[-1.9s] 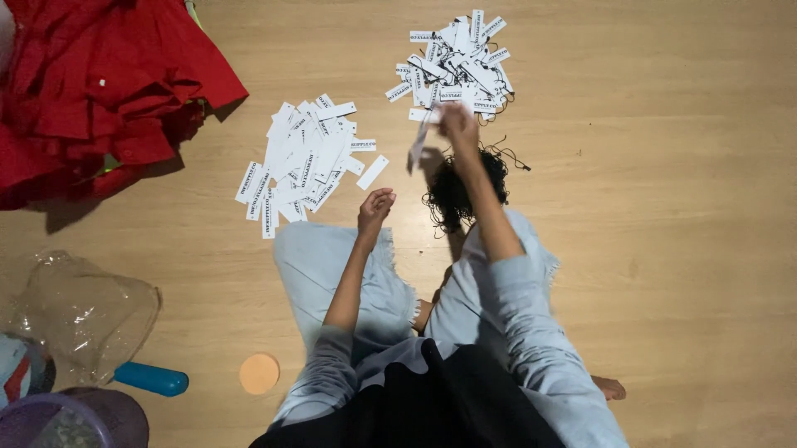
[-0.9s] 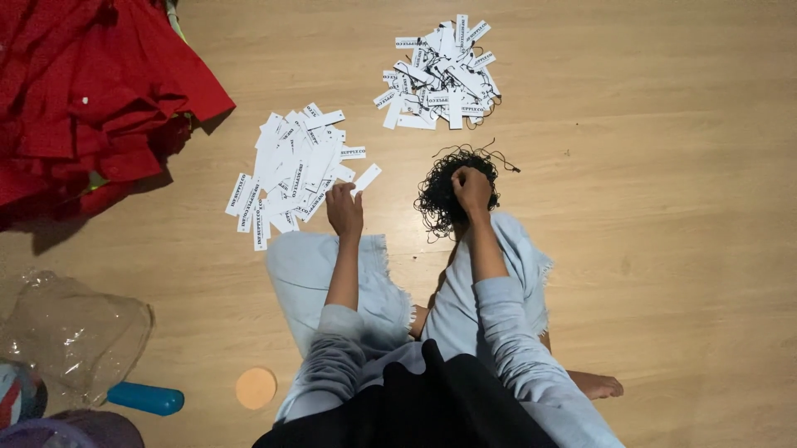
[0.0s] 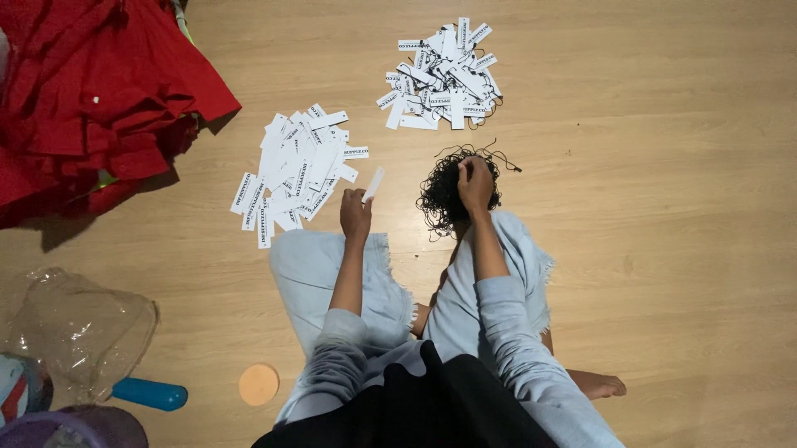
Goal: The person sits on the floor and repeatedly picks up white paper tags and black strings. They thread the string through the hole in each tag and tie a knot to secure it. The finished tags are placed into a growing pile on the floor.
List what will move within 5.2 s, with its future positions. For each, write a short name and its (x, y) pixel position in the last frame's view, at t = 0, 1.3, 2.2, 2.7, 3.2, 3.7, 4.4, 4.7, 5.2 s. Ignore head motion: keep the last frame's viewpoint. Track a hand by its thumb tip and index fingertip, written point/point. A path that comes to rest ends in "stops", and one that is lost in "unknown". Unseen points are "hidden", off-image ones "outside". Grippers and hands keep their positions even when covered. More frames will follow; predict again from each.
white paper tag: (372, 185) (378, 204) (362, 201) (346, 201) (333, 206) (336, 204) (347, 200) (361, 198) (367, 201)
black string: hidden (402, 209) (407, 196) (401, 193) (396, 190) (397, 191) (396, 198) (386, 207) (385, 211)
left hand: (373, 199)/(365, 195) (403, 209)/(387, 213) (392, 200)/(373, 211) (379, 192)/(361, 208) (358, 193)/(349, 209) (359, 194)/(353, 208) (372, 195)/(367, 203) (389, 201)/(374, 210) (398, 207)/(379, 213)
right hand: (461, 164)/(463, 164) (400, 212)/(402, 210) (428, 188)/(430, 184) (443, 188)/(440, 187) (446, 186)/(445, 184) (446, 180)/(447, 173) (418, 194)/(421, 193) (392, 196)/(388, 211) (389, 217)/(384, 209)

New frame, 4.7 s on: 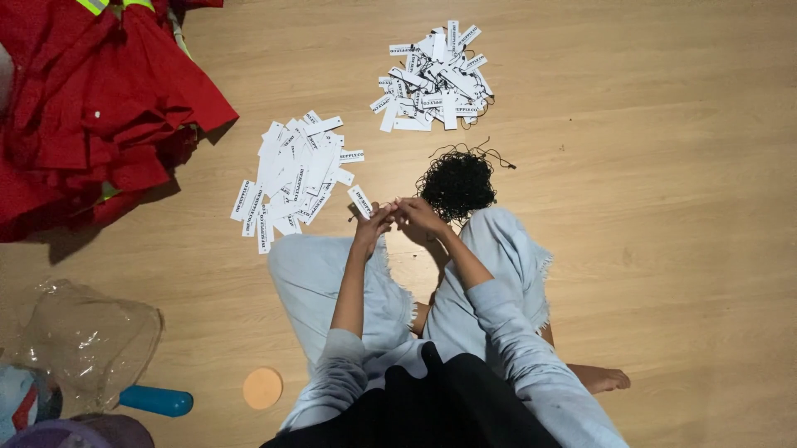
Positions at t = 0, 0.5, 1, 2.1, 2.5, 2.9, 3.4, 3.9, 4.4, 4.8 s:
white paper tag: (361, 202) (368, 204) (368, 207) (390, 215) (394, 216) (391, 219) (383, 225) (368, 227) (381, 214) (391, 216)
black string: (387, 209) (387, 214) (394, 215) (402, 207) (405, 206) (399, 211) (393, 208) (394, 197) (396, 201) (396, 204)
left hand: (390, 204)/(376, 213) (399, 210)/(381, 216) (396, 209)/(379, 216) (397, 217)/(396, 200) (401, 219)/(398, 199) (395, 208)/(396, 205) (380, 207)/(381, 205) (361, 207)/(360, 204) (368, 201)/(368, 198) (377, 205)/(376, 208)
right hand: (392, 199)/(389, 213) (390, 220)/(385, 212) (399, 218)/(396, 215) (402, 205)/(401, 200) (404, 206)/(405, 203) (400, 214)/(398, 210) (403, 209)/(399, 206) (431, 179)/(432, 176) (420, 188)/(420, 179) (406, 194)/(408, 184)

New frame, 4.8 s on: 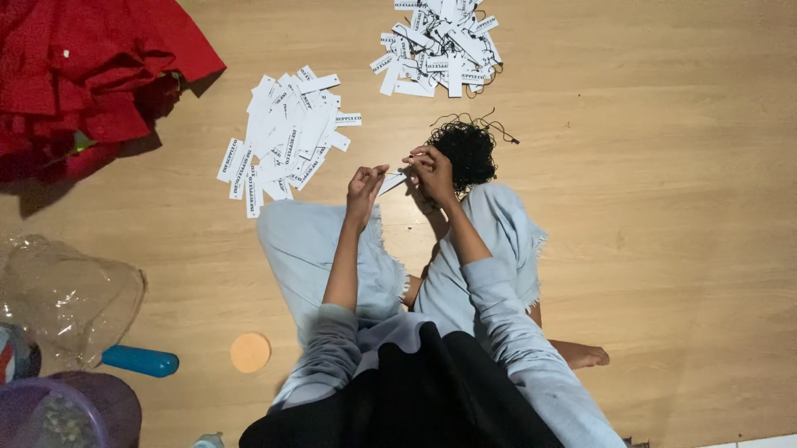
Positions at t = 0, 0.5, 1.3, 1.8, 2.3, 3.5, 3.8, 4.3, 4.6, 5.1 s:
white paper tag: (391, 183) (391, 186) (391, 182) (392, 183) (393, 185) (395, 188) (395, 168) (448, 65) hidden hidden
black string: (397, 171) (394, 177) (394, 175) (395, 176) (395, 177) (396, 178) (406, 143) (456, 69) hidden hidden
left hand: (377, 170)/(375, 174) (386, 173)/(386, 171) stops
right hand: (408, 160)/(410, 150) (398, 171)/(402, 164) (396, 170)/(396, 166) (397, 172)/(396, 167) (396, 173)/(395, 168) (403, 177)/(397, 168) (410, 143)/(407, 134) (439, 90)/(458, 51) (449, 149)/(455, 134) (454, 142)/(454, 141)

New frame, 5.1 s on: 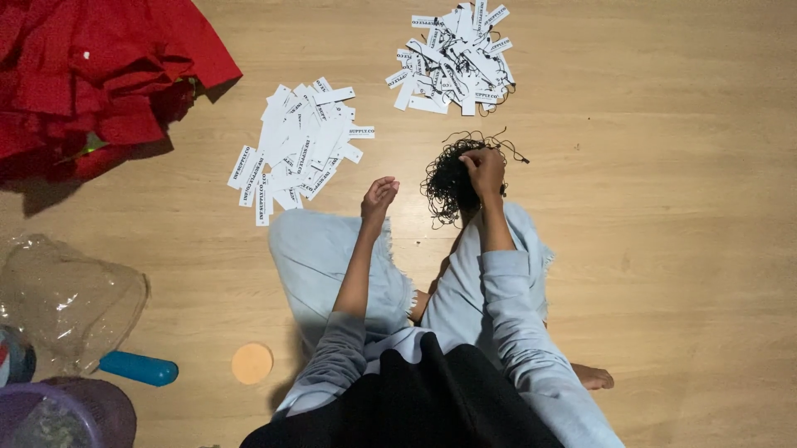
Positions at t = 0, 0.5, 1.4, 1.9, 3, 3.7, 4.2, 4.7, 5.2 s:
black string: hidden (432, 181) (416, 190) (427, 178) (417, 179) (417, 185) (417, 185) (420, 189) (417, 182)
left hand: (397, 184)/(393, 177) (402, 188)/(400, 180) (414, 202)/(412, 196) (403, 191)/(401, 186) (383, 189)/(379, 186) (392, 202)/(393, 190) (392, 200)/(393, 186) (402, 201)/(404, 189) (408, 194)/(407, 180)
right hand: (461, 154)/(461, 153) (436, 180)/(432, 171) (419, 177)/(420, 171) (467, 152)/(470, 147) (477, 153)/(475, 149) (469, 152)/(478, 139) (470, 150)/(480, 137) (467, 149)/(480, 136) (420, 176)/(427, 153)

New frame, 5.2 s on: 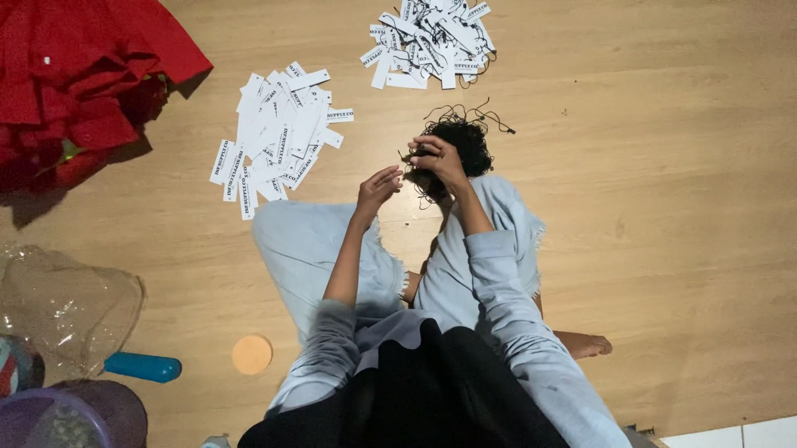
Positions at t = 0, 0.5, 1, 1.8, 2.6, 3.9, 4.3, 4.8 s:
white paper tag: hidden hidden hidden hidden hidden hidden (284, 158) (348, 172)
left hand: (398, 180)/(396, 166) (399, 180)/(395, 175) (399, 179)/(396, 179) (353, 167)/(355, 164) (417, 181)/(417, 181) (302, 164)/(292, 151) (292, 163)/(289, 155) (349, 191)/(338, 159)
right hand: (409, 161)/(414, 136) (395, 172)/(394, 151) (397, 172)/(398, 151) (437, 144)/(453, 123) (458, 140)/(462, 141) (421, 167)/(427, 171) (417, 167)/(418, 162) (412, 167)/(409, 159)

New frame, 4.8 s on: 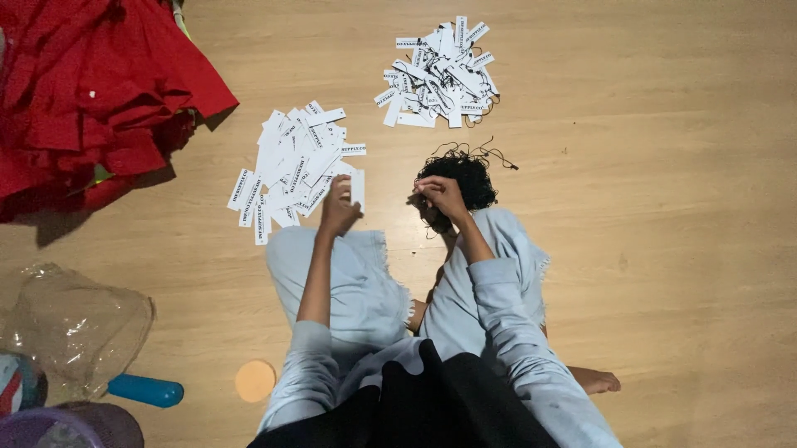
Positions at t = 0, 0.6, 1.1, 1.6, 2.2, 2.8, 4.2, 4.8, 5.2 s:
black string: (415, 190) (401, 197) (396, 197) (395, 200) (394, 204) (393, 181) (392, 196) stops
white paper tag: (357, 189) (391, 216) (389, 218) (389, 219) (385, 216) (372, 198) (390, 202) stops
left hand: (357, 207)/(348, 178) (395, 207)/(399, 191) (392, 202)/(390, 200) (394, 201)/(391, 197) (394, 201)/(393, 200) (359, 186)/(359, 185) (388, 195)/(386, 190) stops
right hand: (417, 186)/(415, 180) (400, 194)/(397, 188) (397, 196)/(396, 195) (396, 202)/(398, 200) (393, 205)/(396, 200) (418, 179)/(417, 176) (399, 194)/(397, 185) (396, 196)/(394, 182) (394, 199)/(392, 187)

